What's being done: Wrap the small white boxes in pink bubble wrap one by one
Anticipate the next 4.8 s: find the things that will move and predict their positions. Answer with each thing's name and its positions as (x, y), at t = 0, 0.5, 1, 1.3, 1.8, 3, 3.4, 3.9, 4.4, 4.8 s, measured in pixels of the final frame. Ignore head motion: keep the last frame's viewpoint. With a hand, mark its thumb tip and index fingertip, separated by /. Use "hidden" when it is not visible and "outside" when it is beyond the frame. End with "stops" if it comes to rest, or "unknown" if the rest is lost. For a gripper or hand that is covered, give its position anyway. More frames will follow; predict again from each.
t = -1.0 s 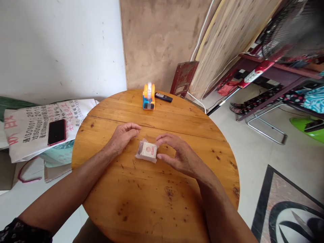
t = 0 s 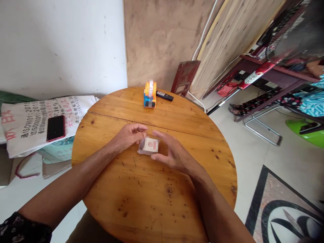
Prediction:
small white box with red logo: (150, 145) (150, 145) (149, 145) (152, 145) (153, 146) (157, 148) (156, 146) (153, 146) stops
pink bubble wrap sheet: (148, 146) (147, 146) (148, 147) (150, 147) (152, 147) (157, 149) (157, 147) (153, 146) stops
left hand: (148, 135)/(148, 130) (146, 135)/(147, 131) (148, 139)/(150, 133) (148, 142)/(153, 134) (153, 139)/(152, 139) (153, 146)/(156, 134) (155, 147)/(157, 135) (154, 145)/(155, 134) (155, 145)/(159, 133) (153, 147)/(154, 132)
right hand: (153, 155)/(152, 133) (154, 152)/(153, 146) (153, 143)/(153, 146) (159, 139)/(157, 142) (163, 135)/(158, 136) (154, 140)/(154, 144) (157, 140)/(155, 142) (162, 135)/(160, 135) (154, 147)/(151, 142) (157, 138)/(154, 140)

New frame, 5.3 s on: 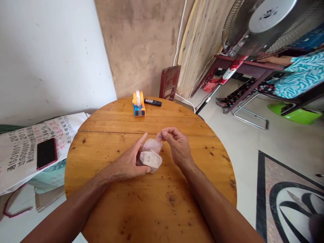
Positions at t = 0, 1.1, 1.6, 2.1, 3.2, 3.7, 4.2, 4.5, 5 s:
small white box with red logo: (150, 159) (147, 172) (145, 167) stops
pink bubble wrap sheet: (151, 154) (147, 163) (149, 151) (143, 157) (144, 155) (143, 164) (145, 162) (144, 154) (146, 157)
left hand: (150, 170)/(146, 134) (143, 155)/(149, 145) (135, 140)/(137, 135) (139, 143)/(132, 142) (124, 145)/(127, 137) (127, 144)/(129, 141) (124, 141)/(131, 136) (125, 141)/(130, 134) (129, 145)/(135, 140)
right hand: (164, 131)/(163, 135) (150, 145)/(153, 148) (163, 133)/(164, 138) (154, 139)/(153, 142) (161, 145)/(162, 151) (162, 144)/(164, 133) (165, 140)/(154, 136) (165, 137)/(156, 132) (164, 141)/(158, 134)

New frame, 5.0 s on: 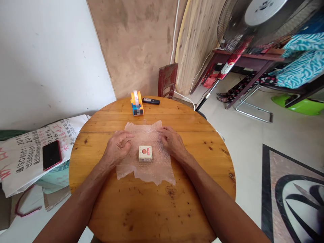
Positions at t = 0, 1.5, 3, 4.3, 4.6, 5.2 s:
small white box with red logo: (145, 153) (197, 149) (196, 152) (189, 148) (148, 153) (144, 154)
pink bubble wrap sheet: (145, 153) (144, 163) (144, 158) stops
left hand: (128, 142)/(134, 137) (146, 174)/(150, 154) (147, 169)/(150, 143) (147, 172)/(148, 142) (142, 168)/(147, 140) (132, 157)/(141, 133)
right hand: (163, 137)/(156, 131) (196, 156)/(194, 143) (157, 141)/(158, 140) (185, 156)/(183, 145) (152, 160)/(147, 150) (149, 162)/(142, 145)

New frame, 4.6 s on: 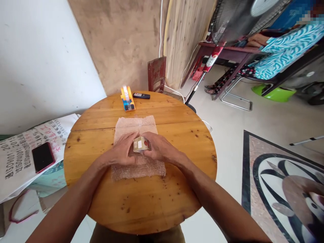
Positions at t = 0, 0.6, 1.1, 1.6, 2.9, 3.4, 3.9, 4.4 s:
small white box with red logo: (141, 144) (138, 145) (138, 145) (135, 156) (137, 142) stops
pink bubble wrap sheet: (138, 147) (138, 147) (138, 147) (138, 147) (138, 147) (138, 147) (135, 146) (132, 136)
left hand: (137, 159)/(140, 132) (127, 149)/(134, 127) (126, 149)/(136, 128) (130, 149)/(138, 133) (127, 145)/(135, 125) (126, 146)/(135, 127) (129, 143)/(137, 127) (132, 157)/(130, 146)
right hand: (145, 150)/(140, 142) (143, 152)/(135, 138) (143, 152)/(134, 139) (145, 163)/(141, 146) (140, 149)/(134, 135) (141, 150)/(133, 137) (144, 177)/(140, 167) (145, 146)/(144, 148)

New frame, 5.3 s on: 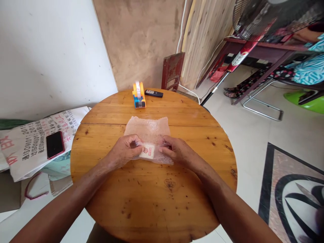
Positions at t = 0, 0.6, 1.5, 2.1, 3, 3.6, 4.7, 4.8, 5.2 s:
pink bubble wrap sheet: (148, 140) (149, 138) (147, 137) (151, 138) (156, 141) (153, 140) (151, 141) (151, 140) (152, 143)
left hand: (145, 149)/(140, 148) (144, 148)/(142, 142) (133, 149)/(126, 151) (143, 146)/(139, 145) (147, 156)/(148, 155) (151, 157)/(155, 154) (149, 155)/(149, 153) stops
right hand: (162, 149)/(162, 149) (146, 156)/(146, 152) (143, 155)/(142, 149) (145, 159)/(140, 143) (163, 152)/(168, 142) (155, 144)/(158, 133) (161, 141)/(157, 138) (157, 132)/(160, 135) (160, 127)/(160, 132)

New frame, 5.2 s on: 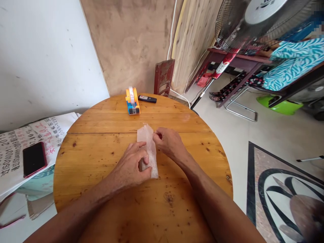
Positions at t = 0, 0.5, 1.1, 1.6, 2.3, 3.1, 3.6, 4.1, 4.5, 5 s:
left hand: (146, 167)/(146, 165) (146, 167)/(147, 164) (148, 167)/(157, 158) (148, 166)/(156, 158) (148, 167)/(155, 158) (148, 167)/(155, 158) (149, 167)/(155, 158) (148, 167)/(155, 158) (148, 167)/(155, 158) (146, 166)/(152, 157)
right hand: (156, 135)/(155, 140) (154, 143)/(147, 141) (150, 142)/(146, 143) (146, 136)/(150, 135) (145, 136)/(151, 137) (145, 131)/(148, 132) (144, 127)/(146, 131) unknown

